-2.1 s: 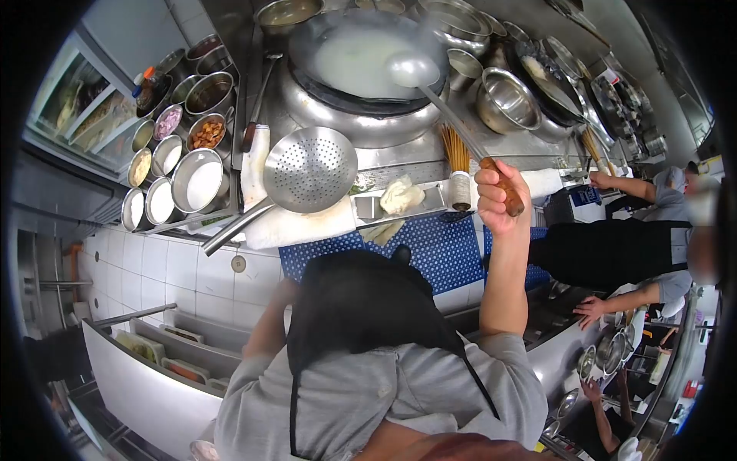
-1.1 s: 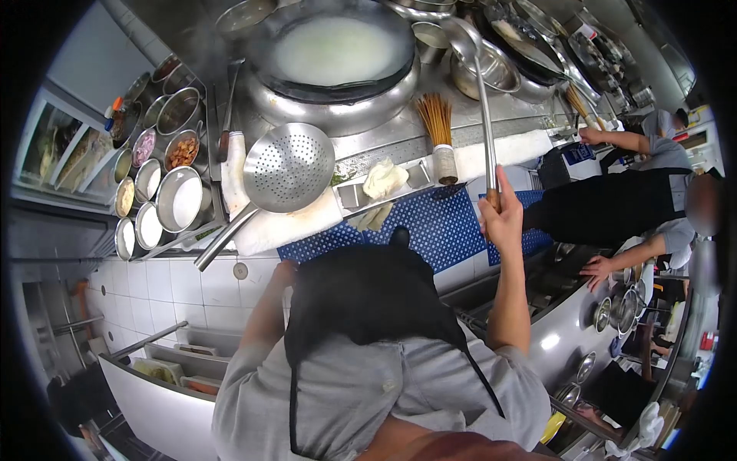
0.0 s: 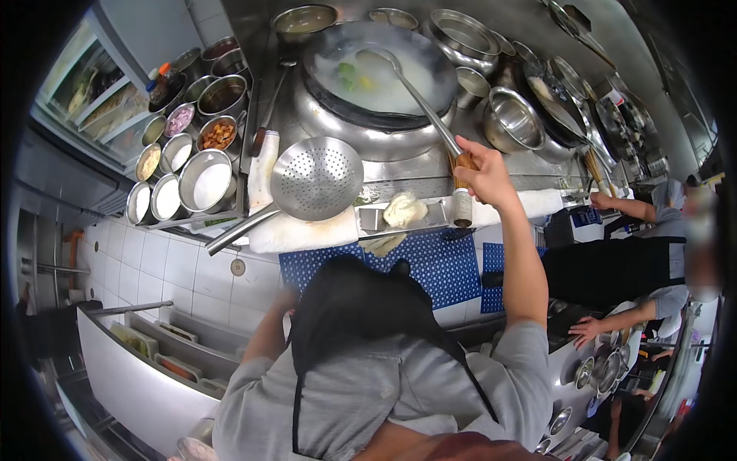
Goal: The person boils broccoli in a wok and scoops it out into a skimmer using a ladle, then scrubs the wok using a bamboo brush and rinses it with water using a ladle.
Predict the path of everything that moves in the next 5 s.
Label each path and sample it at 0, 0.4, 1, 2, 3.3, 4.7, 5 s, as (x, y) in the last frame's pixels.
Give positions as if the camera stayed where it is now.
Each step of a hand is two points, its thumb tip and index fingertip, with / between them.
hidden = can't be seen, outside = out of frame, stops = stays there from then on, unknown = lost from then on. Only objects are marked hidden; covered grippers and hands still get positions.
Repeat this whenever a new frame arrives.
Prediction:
steel ladle with wooden handle: (420, 101) (432, 103) (423, 103) (483, 194) (481, 200) stops
left hand: (298, 295)/(297, 295) (303, 281)/(303, 275) (295, 303)/(292, 305) (316, 289)/(318, 286) (398, 320)/(394, 315) (376, 297)/(376, 295) (378, 301)/(379, 298)
right hand: (458, 170)/(459, 138) (462, 158)/(460, 133) (474, 166)/(466, 141) (481, 267)/(488, 257) (508, 374)/(513, 374) (503, 373)/(507, 373) (503, 373)/(507, 373)

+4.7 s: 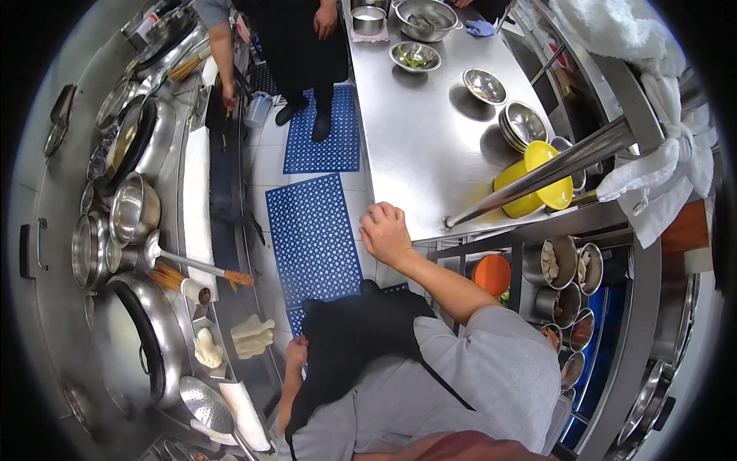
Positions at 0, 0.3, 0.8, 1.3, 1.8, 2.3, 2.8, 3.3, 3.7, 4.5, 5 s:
steel ladle with wooden handle: (190, 263) (190, 263) (190, 263) (190, 263) (190, 263) (190, 263) (190, 263) (190, 263) (190, 263) (158, 286) (82, 293)
crumpled white cloth: (208, 348) (208, 348) (208, 348) (208, 348) (208, 348) (208, 348) (208, 348) (209, 355) (254, 389) (259, 453) (252, 456)
left hand: (304, 341)/(305, 337) (306, 341)/(306, 336) (303, 341)/(305, 333) (306, 336)/(301, 332) (310, 339)/(307, 337) (310, 340)/(308, 339) (199, 348)/(181, 352) (209, 354)/(204, 347) (246, 395)/(244, 378) (263, 454)/(254, 458) (251, 454)/(246, 457)
right hand: (364, 231)/(367, 223) (364, 231)/(367, 223) (365, 231)/(368, 225) (365, 231)/(367, 225) (358, 235)/(359, 228) (359, 234)/(361, 228) (358, 237)/(360, 231) (350, 242)/(353, 238) (265, 300)/(265, 293) (206, 314)/(207, 311) (103, 320)/(104, 318)

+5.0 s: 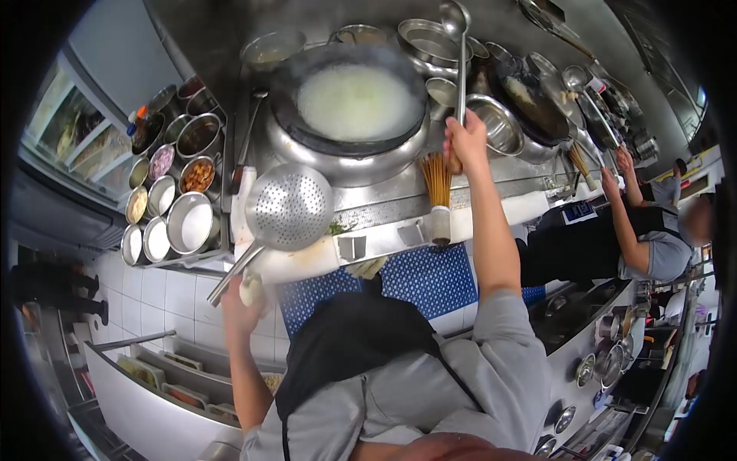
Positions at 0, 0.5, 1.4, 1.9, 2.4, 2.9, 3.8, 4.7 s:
steel ladle with wooden handle: (462, 78) (444, 24) (458, 50) (451, 52) (373, 113) (244, 233) (263, 215) (408, 152)
crumpled white cloth: (250, 288) (290, 351) (286, 325) (296, 348) (277, 333) (266, 359) (263, 337) (277, 331)
left hand: (261, 294)/(248, 282) (298, 350)/(292, 350) (297, 324)/(285, 326) (308, 345)/(303, 350) (285, 334)/(280, 335) (277, 362)/(270, 365) (269, 338)/(270, 337) (286, 336)/(281, 333)
right hand: (449, 119)/(450, 119) (438, 33)/(438, 35) (459, 66)/(460, 69) (459, 59)/(453, 62) (420, 136)/(382, 140) (285, 264)/(267, 264) (307, 292)/(300, 256) (437, 182)/(429, 184)

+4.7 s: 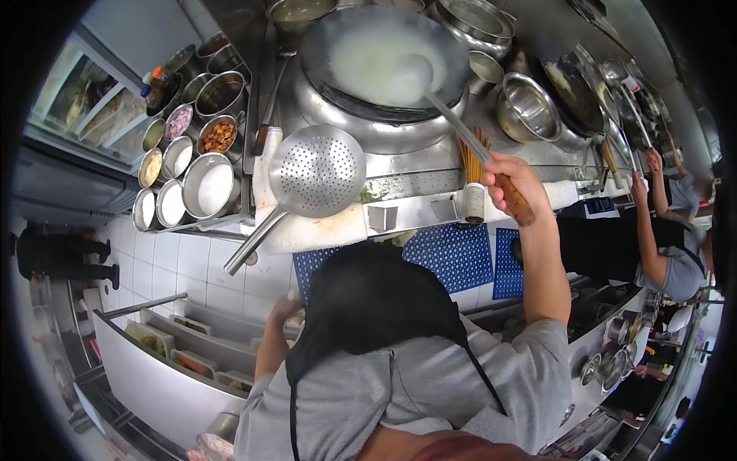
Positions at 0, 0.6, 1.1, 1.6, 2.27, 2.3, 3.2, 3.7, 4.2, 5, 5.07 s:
steel ladle with wooden handle: (455, 124) (503, 127) (519, 198) (491, 124) (470, 127) (472, 129) (519, 198) (507, 203) (508, 204) (475, 178) (476, 177)
crumpled white cloth: (294, 300) (299, 275) (355, 188) (402, 114) (401, 112) (402, 111) (430, 204) (425, 233) (413, 239) (411, 250) (412, 249)
large black wok: (382, 63) (382, 63) (382, 63) (382, 63) (383, 62) (384, 63) (430, 107) (427, 117) (428, 117) (411, 101) (412, 101)
green broccoli florets: hidden hidden hidden hidden hidden hidden (419, 105) (400, 133) (391, 133) (323, 180) (323, 180)
left hand: (303, 305)/(297, 302) (307, 283)/(309, 279) (358, 179)/(365, 176) (395, 94)/(411, 107) (398, 100)/(397, 102) (397, 100)/(397, 102) (423, 189)/(432, 190) (420, 217)/(426, 219) (410, 225)/(417, 228) (417, 234)/(431, 249) (419, 233)/(432, 249)
right hand: (488, 160)/(478, 161) (526, 183)/(507, 167) (510, 247)/(508, 237) (487, 200)/(499, 172) (477, 203)/(483, 175) (478, 208)/(485, 180) (497, 279)/(514, 250) (488, 290)/(507, 259) (480, 297)/(502, 266) (459, 300)/(484, 274) (460, 299)/(485, 273)

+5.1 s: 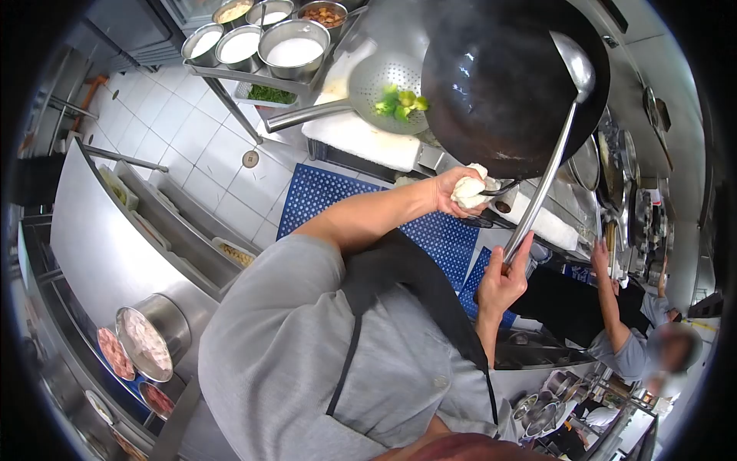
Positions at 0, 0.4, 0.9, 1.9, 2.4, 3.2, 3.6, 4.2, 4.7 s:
steel ladle with wooden handle: (557, 152) (560, 158) (561, 178) (559, 155) (550, 151) outside outside outside (542, 85)
crumpled white cloth: (470, 189) (466, 194) (472, 131) (484, 106) (487, 83) (450, 89) (321, 88) (338, 88) (365, 115)
large black wok: (515, 84) (513, 92) (461, 50) (488, 43) stops
left hand: (482, 178)/(487, 196) (477, 181)/(481, 195) (474, 116)/(477, 123) (487, 92)/(486, 96) (492, 70)/(496, 79) (459, 79)/(461, 84) (327, 88)/(332, 83) (352, 93)/(347, 83) (383, 125)/(372, 110)
right hand: (499, 249)/(529, 233) (504, 243)/(533, 229) (507, 244)/(533, 230) (511, 228)/(535, 214) (513, 210)/(526, 196) (570, 28)/(566, 21) outside (563, 5)/(558, 6) (538, 123)/(533, 114)

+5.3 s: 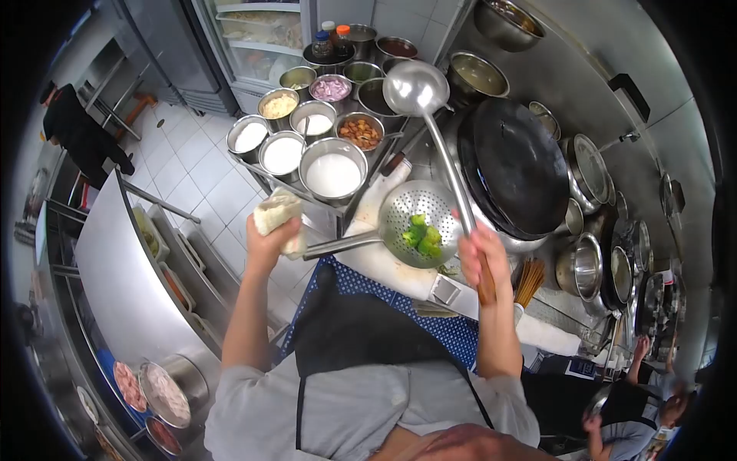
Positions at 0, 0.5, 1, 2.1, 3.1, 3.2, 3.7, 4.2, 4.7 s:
steel ladle with wooden handle: (447, 167) (366, 34) (358, 36) (488, 219) (512, 229) (479, 232) (368, 231) (364, 225) (363, 232)
crumpled white cloth: (279, 217) (222, 227) (214, 212) (241, 283) (250, 225) (264, 215) (276, 202) stops
left hand: (298, 222)/(292, 206) (229, 223)/(223, 213) (220, 207)/(218, 201) (244, 275)/(242, 266) (236, 212)/(259, 200) (250, 201)/(274, 192) (257, 188)/(289, 182) stops
right hand: (474, 232)/(458, 214) (364, 55)/(368, 57) (361, 47)/(363, 50) (530, 261)/(494, 245) (483, 286)/(493, 272) (459, 300)/(466, 282) (382, 302)/(393, 278) (385, 296)/(397, 273) (389, 308)/(397, 284)

